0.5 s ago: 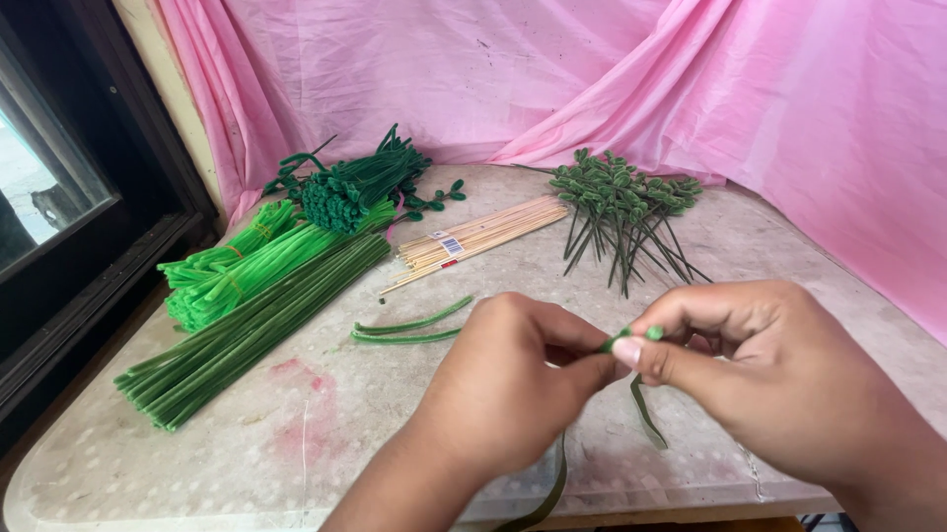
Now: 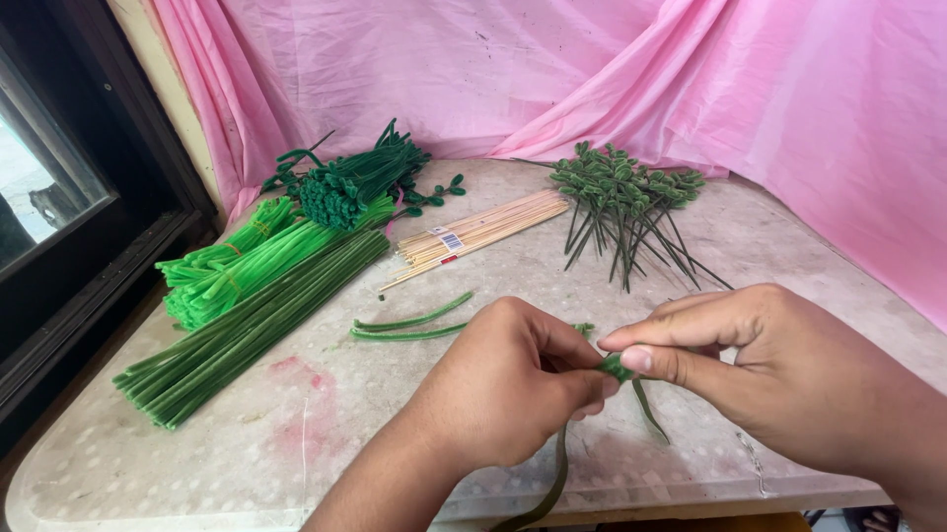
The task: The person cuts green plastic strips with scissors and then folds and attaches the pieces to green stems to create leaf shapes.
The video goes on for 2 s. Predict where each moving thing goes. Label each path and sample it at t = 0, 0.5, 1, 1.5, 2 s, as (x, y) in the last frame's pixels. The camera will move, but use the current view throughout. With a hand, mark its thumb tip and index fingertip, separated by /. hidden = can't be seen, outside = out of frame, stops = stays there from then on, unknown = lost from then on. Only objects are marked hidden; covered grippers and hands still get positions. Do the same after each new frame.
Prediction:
short green pipe cleaner piece: (616, 365) (622, 335) (631, 377) (630, 361) (637, 367)
left hand: (609, 384)/(583, 419) (626, 341)/(627, 361) (636, 385)/(622, 397) (632, 372)/(618, 383) (639, 376)/(623, 404)
right hand: (625, 360)/(593, 361) (633, 322)/(614, 349) (629, 360)/(613, 372) (643, 344)/(628, 336) (650, 362)/(698, 394)

